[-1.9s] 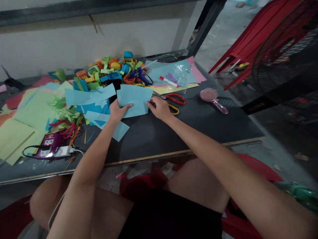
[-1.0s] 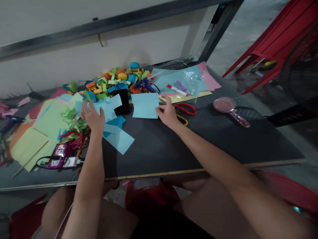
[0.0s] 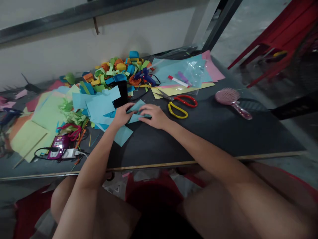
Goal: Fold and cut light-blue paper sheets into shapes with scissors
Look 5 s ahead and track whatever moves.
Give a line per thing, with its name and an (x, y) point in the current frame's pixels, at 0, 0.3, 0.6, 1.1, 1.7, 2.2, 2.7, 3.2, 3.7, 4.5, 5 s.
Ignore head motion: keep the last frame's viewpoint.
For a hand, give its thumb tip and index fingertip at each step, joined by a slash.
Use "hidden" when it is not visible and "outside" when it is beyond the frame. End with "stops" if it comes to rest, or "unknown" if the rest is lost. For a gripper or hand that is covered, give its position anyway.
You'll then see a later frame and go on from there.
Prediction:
light-blue paper sheet: (137, 111) (140, 114) (141, 114) (143, 114) (143, 113) (138, 104) (137, 103) (137, 102) (137, 102) (140, 105) (140, 107)
left hand: (135, 112)/(136, 106) (136, 106)/(134, 115) (140, 109)/(138, 111) (142, 109)/(140, 111) (141, 109)/(140, 110) (132, 100)/(131, 104) (129, 99)/(128, 103) (130, 99)/(129, 102) (129, 99)/(128, 103) (133, 101)/(132, 105) (133, 101)/(132, 99)
right hand: (140, 118)/(141, 119) (145, 108)/(147, 108) (145, 110)/(145, 103) (144, 107)/(144, 109) (143, 105)/(142, 107) (145, 101)/(149, 92) (148, 96)/(149, 103) (156, 93)/(154, 100) (157, 93)/(155, 97) (148, 102)/(149, 108) (148, 101)/(151, 108)

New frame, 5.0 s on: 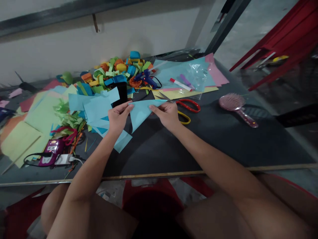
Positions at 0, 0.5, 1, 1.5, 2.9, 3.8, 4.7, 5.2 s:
light-blue paper sheet: (141, 111) (144, 109) (140, 105) (140, 104) (140, 104) (155, 94) (150, 103) (146, 110)
left hand: (133, 105)/(132, 102) (132, 104)/(132, 106) (129, 103)/(128, 107) (127, 103)/(127, 106) (126, 103)/(126, 107) (141, 108)/(140, 109) (146, 113)/(142, 124) (147, 118)/(132, 127)
right hand: (150, 105)/(153, 113) (147, 108)/(153, 113) (141, 116)/(140, 116) (136, 125)/(137, 124) (136, 129)/(137, 125) (142, 112)/(142, 117) (157, 95)/(156, 110) (157, 99)/(161, 112)

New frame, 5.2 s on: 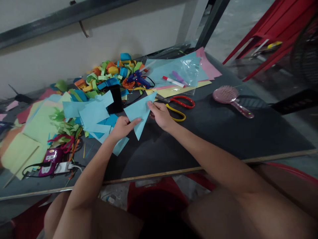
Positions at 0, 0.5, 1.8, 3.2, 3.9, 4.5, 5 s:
light-blue paper sheet: (139, 113) (140, 117) (139, 115) (132, 119) (132, 109) (132, 111) (130, 108)
left hand: (141, 120)/(127, 130) (141, 124)/(127, 131) (128, 112)/(120, 126) (129, 112)/(120, 124) (126, 112)/(124, 120) (127, 111)/(124, 121) (122, 110)/(120, 120)
right hand: (148, 101)/(154, 113) (159, 94)/(159, 111) (145, 106)/(153, 117) (135, 123)/(152, 128) (140, 115)/(150, 123) (140, 115)/(149, 121) (141, 122)/(144, 122)

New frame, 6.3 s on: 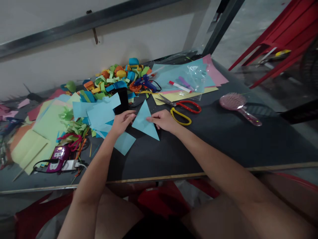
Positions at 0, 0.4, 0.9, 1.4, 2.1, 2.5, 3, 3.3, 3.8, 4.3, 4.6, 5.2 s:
light-blue paper sheet: (145, 122) (144, 132) (144, 134) (144, 134) (144, 134) (143, 132) (148, 135) (150, 135) (151, 133) (151, 136) (150, 136) (149, 131)
left hand: (135, 114)/(136, 115) (143, 120)/(138, 124) (143, 117)/(142, 117) (141, 116)/(143, 115) (139, 114)/(138, 116) (139, 114)/(139, 113) (146, 121)/(139, 127) (148, 124)/(138, 130) (151, 124)/(142, 131) (151, 129)/(140, 134) (151, 128)/(142, 134) (146, 123)/(135, 129)
right hand: (144, 119)/(152, 125) (142, 128)/(152, 132) (143, 129)/(152, 133) (143, 129)/(150, 133) (141, 129)/(153, 133) (142, 127)/(150, 131) (146, 117)/(145, 116) (144, 118)/(145, 120) (150, 110)/(150, 112) (153, 109)/(149, 113) (149, 112)/(149, 112) (151, 110)/(150, 111)

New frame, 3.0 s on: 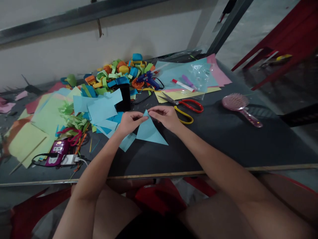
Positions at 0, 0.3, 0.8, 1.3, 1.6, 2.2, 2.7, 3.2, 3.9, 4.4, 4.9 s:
light-blue paper sheet: (150, 131) (152, 132) (154, 129) (153, 133) (152, 132) (151, 128) (152, 129) (149, 124) (148, 115) (150, 109) (149, 115)
left hand: (148, 117)/(141, 123) (151, 120)/(140, 126) (153, 121)/(143, 128) (154, 126)/(141, 130) (153, 125)/(143, 131) (148, 119)/(136, 126) (149, 120)/(137, 126) (146, 117)/(134, 123) (141, 113)/(137, 121) (139, 109)/(139, 114) (140, 111)/(140, 109)
right hand: (149, 113)/(147, 112) (147, 115)/(147, 116) (154, 106)/(153, 108) (156, 105)/(152, 109) (152, 109)/(152, 109) (154, 107)/(153, 108) (155, 106)/(156, 108) (150, 113)/(152, 110) (152, 109)/(154, 110) (158, 102)/(159, 105) (151, 110)/(155, 113)

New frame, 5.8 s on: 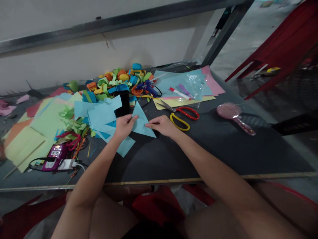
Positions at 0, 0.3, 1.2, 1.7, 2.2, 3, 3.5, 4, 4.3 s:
light-blue paper sheet: (141, 123) (138, 122) (133, 117) (132, 115) (138, 120) (146, 107) (150, 124) (149, 115) (151, 118)
left hand: (138, 115)/(126, 124) (135, 114)/(125, 123) (129, 110)/(120, 121) (128, 109)/(119, 119) (135, 112)/(131, 121) (142, 119)/(139, 123) (138, 116)/(138, 113) (140, 118)/(140, 116) (142, 119)/(140, 115)
right hand: (144, 127)/(146, 128) (143, 129)/(148, 131) (147, 131)/(150, 134) (148, 122)/(153, 130) (144, 126)/(147, 125) (147, 115)/(149, 119) (152, 115)/(150, 117) (160, 108)/(154, 103) (154, 111)/(152, 112)

